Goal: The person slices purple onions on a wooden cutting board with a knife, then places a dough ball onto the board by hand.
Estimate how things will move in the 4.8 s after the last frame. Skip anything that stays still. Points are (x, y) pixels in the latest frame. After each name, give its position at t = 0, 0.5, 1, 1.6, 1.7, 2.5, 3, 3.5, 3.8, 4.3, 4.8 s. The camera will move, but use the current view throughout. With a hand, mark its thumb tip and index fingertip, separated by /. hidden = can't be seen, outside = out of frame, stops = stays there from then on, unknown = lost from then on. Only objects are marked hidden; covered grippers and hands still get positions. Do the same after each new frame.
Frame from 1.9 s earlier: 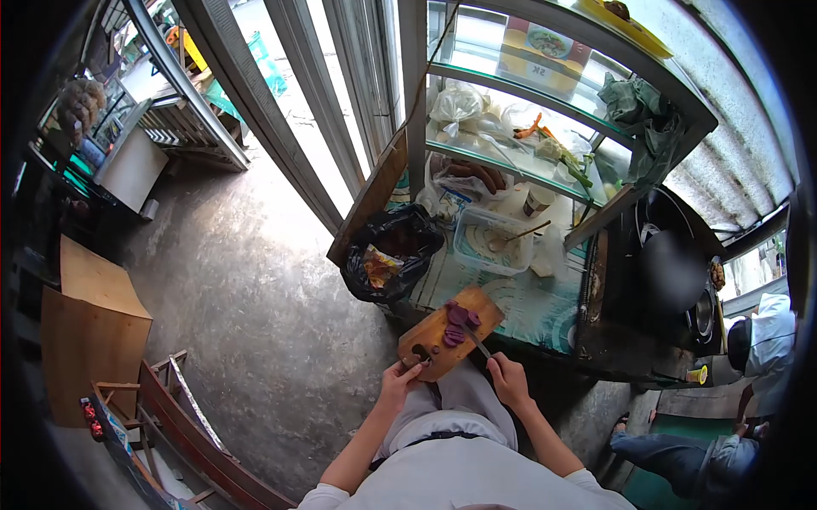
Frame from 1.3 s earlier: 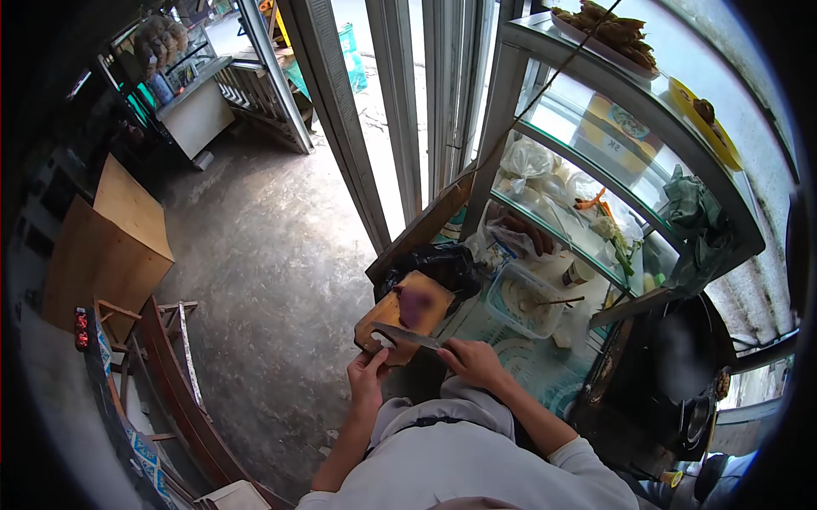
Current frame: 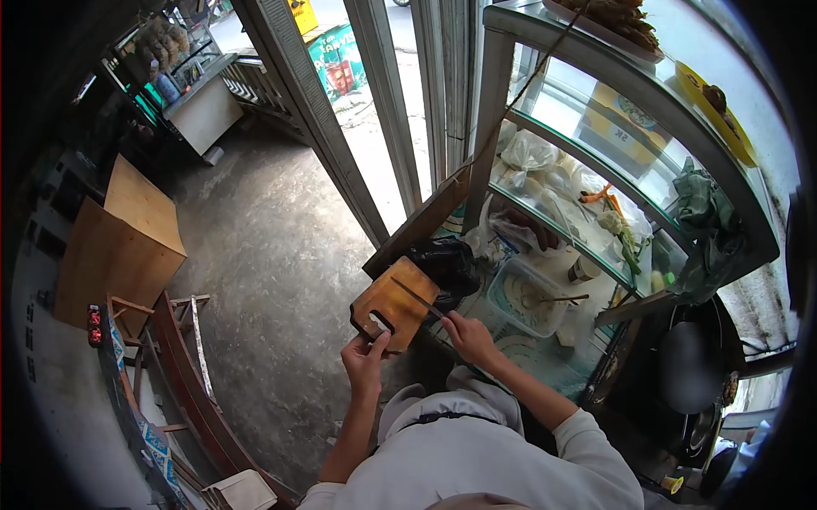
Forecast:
wooden cutting board: (394, 305) (377, 328) (436, 390) (500, 351) stops
kitchen knife: (426, 303) (430, 342) (471, 419) (543, 380) (547, 377) (535, 374) (547, 381) (553, 381) (550, 385) (543, 378) (526, 340)
left hand: (385, 333)/(383, 330) (365, 357)/(364, 355) (405, 401)/(408, 396) (475, 333)/(472, 332) (476, 330)/(470, 323) (567, 242)/(578, 234) (563, 234)/(576, 236) (586, 212)/(600, 215) (588, 225)/(592, 223) (490, 269)/(504, 248) (504, 299)/(495, 275)
right hand: (445, 321)/(452, 327) (435, 346)/(440, 352) (471, 421)/(467, 427) (525, 398)/(525, 404) (528, 398)/(528, 406) (515, 395)/(518, 401) (523, 403)/(524, 411) (526, 403)/(527, 411) (523, 407)/(522, 417) (518, 402)/(522, 408) (565, 339)/(575, 331)

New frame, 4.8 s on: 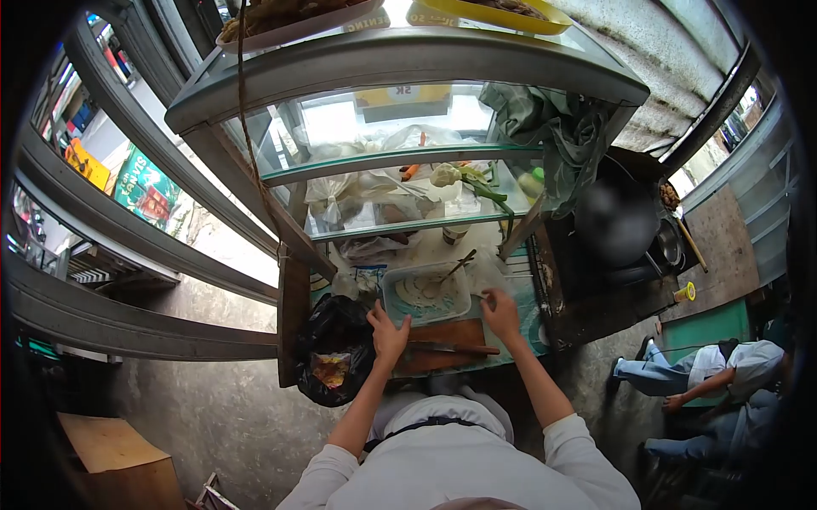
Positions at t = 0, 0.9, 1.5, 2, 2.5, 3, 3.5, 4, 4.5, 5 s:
long-handled spoon: (453, 270) (447, 330) (449, 328) (455, 325) (460, 316) (457, 308) stops
clear plastic bag of flour: (486, 274) (486, 274) (486, 274) (486, 274) (486, 274) (486, 274) (486, 274) (505, 280) (501, 268) (503, 272)
left hand: (404, 317)/(381, 304) (396, 311)/(402, 286) (405, 300)/(416, 276) (398, 307)/(407, 281) (388, 316)/(380, 299) (391, 313)/(386, 301) (406, 291)/(397, 282) (496, 259)/(481, 241) (480, 274)/(490, 261) (484, 284)/(486, 260)
right hand: (483, 302)/(486, 289) (454, 349)/(453, 338) (457, 350)/(452, 340) (467, 333)/(462, 325) (473, 326)/(468, 321) (477, 295)/(496, 277) (485, 243)/(488, 235) (525, 274)/(518, 274) (527, 258)/(526, 255) (530, 254)/(528, 249)

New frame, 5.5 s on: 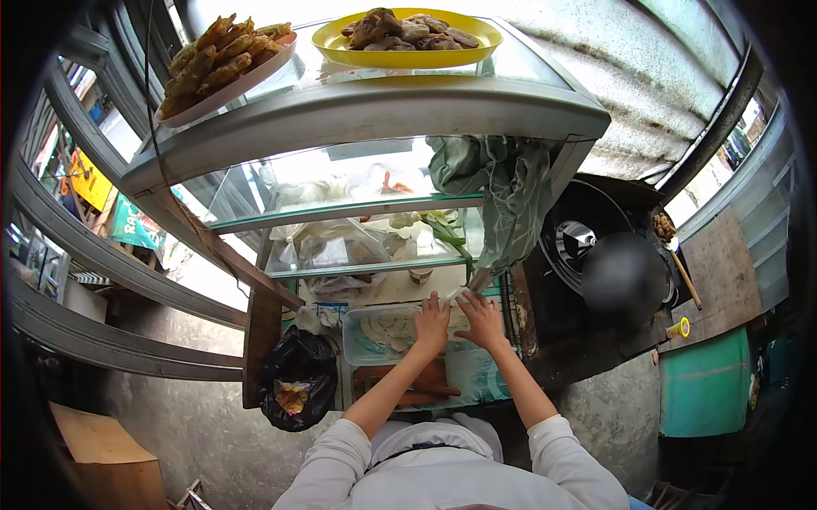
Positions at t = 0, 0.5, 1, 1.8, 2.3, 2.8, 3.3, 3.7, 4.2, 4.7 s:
knotted white plastic bag: hidden hidden (299, 235) (292, 234) (300, 277) (356, 390) (367, 394) stops
left hand: (442, 329)/(446, 302) (447, 332)/(448, 307) (302, 241)/(286, 235) (244, 234)/(254, 236) (235, 299)/(253, 299) (328, 393)/(348, 396) (357, 404)/(363, 409) (357, 407)/(346, 406) (365, 407)/(355, 401) (364, 402)/(359, 397)
right hand: (459, 335)/(459, 298) (468, 327)/(478, 301) (481, 345)/(497, 325) (439, 378)/(450, 358) (414, 386)/(420, 362) (354, 412)/(352, 385) (368, 409)/(363, 397) (367, 406)/(365, 399) (369, 407)/(369, 402) (371, 404)/(373, 398)

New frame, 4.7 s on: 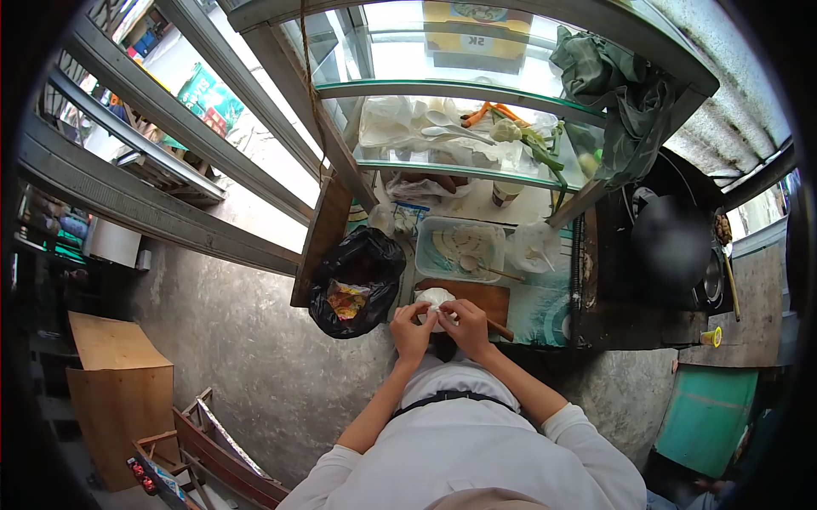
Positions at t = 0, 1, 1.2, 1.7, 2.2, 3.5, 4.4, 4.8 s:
kitchen knife: (498, 329) (476, 323) (472, 323) (473, 324) (501, 331) stops
left hand: (431, 313)/(427, 307) (443, 316)/(435, 305) (440, 320)/(437, 307) (436, 313)/(432, 306) (431, 314)/(432, 304) (436, 315)/(445, 305) (435, 304)/(433, 298) (430, 298)/(428, 292)
right hand: (441, 316)/(444, 309) (447, 318)/(442, 303) (473, 321)/(469, 304) (476, 325)/(482, 307) (444, 315)/(446, 307) (445, 312)/(450, 307) (449, 290)/(449, 301) (446, 312)/(444, 300)

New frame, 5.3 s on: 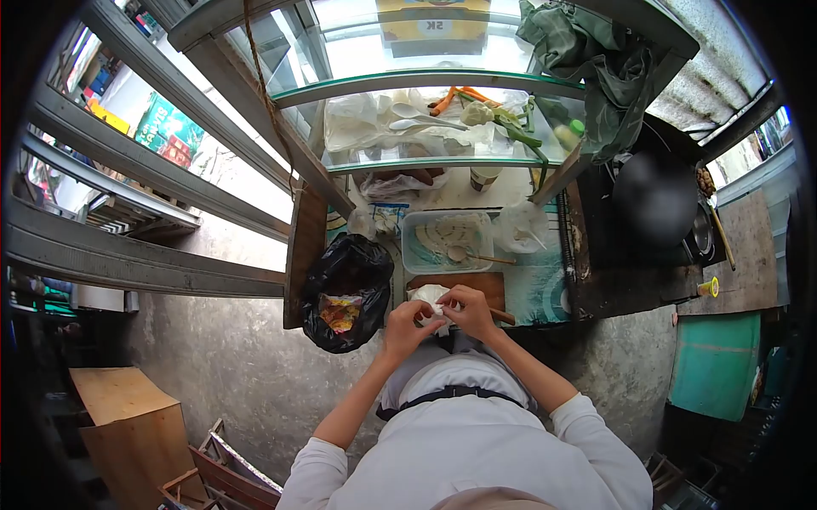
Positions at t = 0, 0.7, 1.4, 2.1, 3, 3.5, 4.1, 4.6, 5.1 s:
left hand: (442, 323)/(431, 313) (436, 311)/(434, 302) (434, 307)/(432, 297) (429, 304)/(427, 298) (419, 309)/(416, 299) (418, 311)/(411, 300) (422, 309)/(416, 303) stops
right hand: (445, 309)/(442, 303) (446, 318)/(448, 304) (441, 314)/(445, 304) (436, 308)/(442, 301) (433, 309)/(426, 299) (428, 310)/(427, 298) (428, 311)/(432, 300) (428, 308)/(430, 298) (434, 303)/(435, 297)

